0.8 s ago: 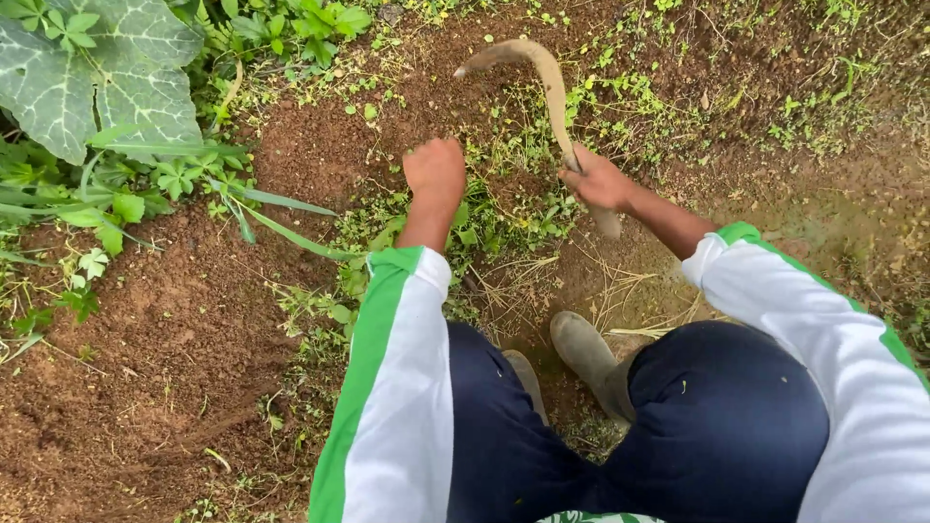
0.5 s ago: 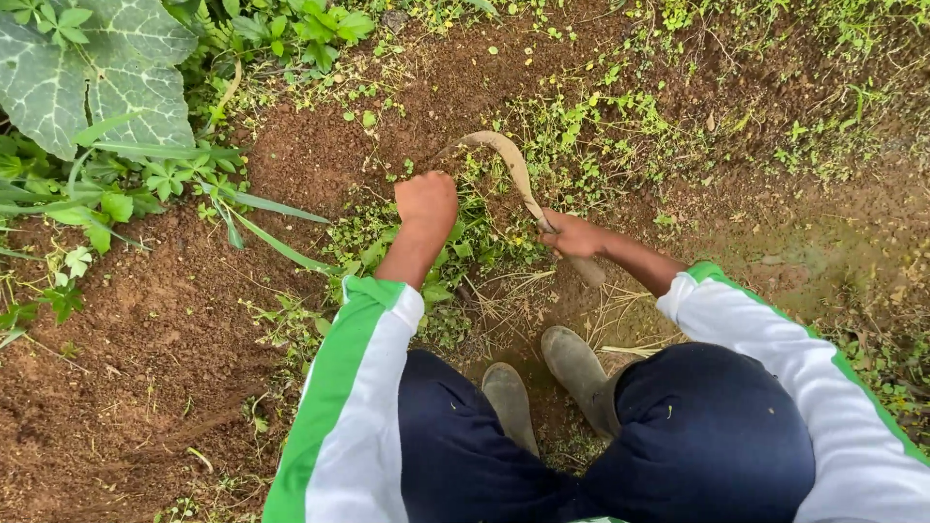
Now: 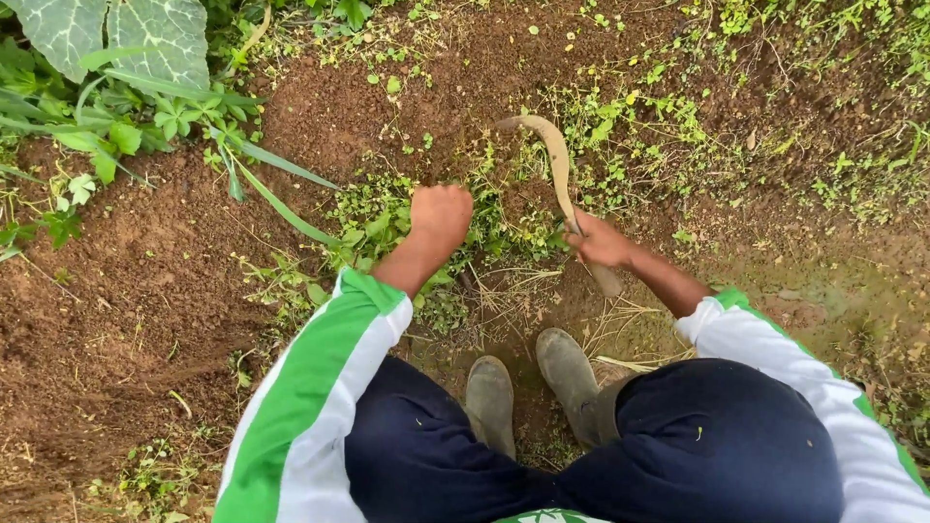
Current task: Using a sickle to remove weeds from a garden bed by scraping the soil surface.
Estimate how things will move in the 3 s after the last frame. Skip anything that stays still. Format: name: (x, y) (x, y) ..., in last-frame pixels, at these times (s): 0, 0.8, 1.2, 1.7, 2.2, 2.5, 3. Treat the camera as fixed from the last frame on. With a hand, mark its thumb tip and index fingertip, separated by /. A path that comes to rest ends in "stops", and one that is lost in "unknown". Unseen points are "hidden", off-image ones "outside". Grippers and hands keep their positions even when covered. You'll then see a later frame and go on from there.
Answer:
curved sickle with wooden handle: (561, 180) (616, 115) (555, 163) (580, 177) (604, 192) (624, 172) (634, 174)
left hand: (450, 219)/(446, 225) (471, 151)/(451, 131) (463, 172)/(470, 163) (463, 193)/(474, 183) (525, 185)/(520, 158) (524, 203)/(520, 174) (525, 210)/(521, 171)
right hand: (568, 237)/(556, 212) (565, 179)/(569, 175) (565, 211)/(566, 215) (579, 223)/(578, 222) (600, 235)/(603, 238) (607, 223)/(608, 218) (610, 217)/(612, 221)

